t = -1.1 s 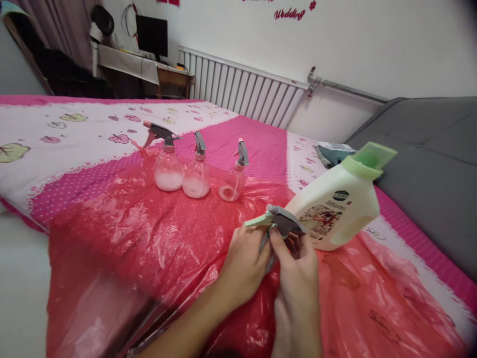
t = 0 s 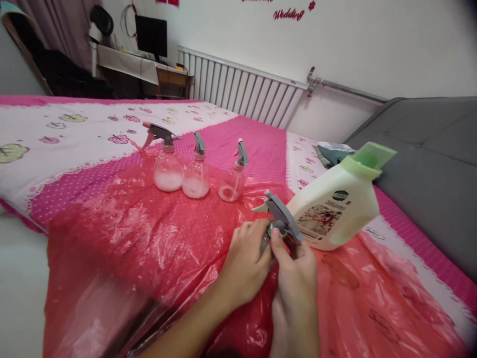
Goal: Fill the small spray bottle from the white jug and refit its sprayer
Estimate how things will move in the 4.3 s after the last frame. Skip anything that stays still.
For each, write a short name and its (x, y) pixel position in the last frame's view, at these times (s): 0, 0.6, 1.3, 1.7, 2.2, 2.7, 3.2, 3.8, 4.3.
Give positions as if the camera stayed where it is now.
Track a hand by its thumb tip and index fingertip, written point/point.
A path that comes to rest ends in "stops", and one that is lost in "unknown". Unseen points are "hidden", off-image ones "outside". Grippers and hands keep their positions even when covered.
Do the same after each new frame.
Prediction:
left hand: (275, 234)/(280, 233) (273, 236)/(280, 225) (271, 235)/(281, 227) (273, 236)/(283, 228) (271, 241)/(278, 236) (272, 231)/(277, 228) (271, 232)/(274, 223) stops

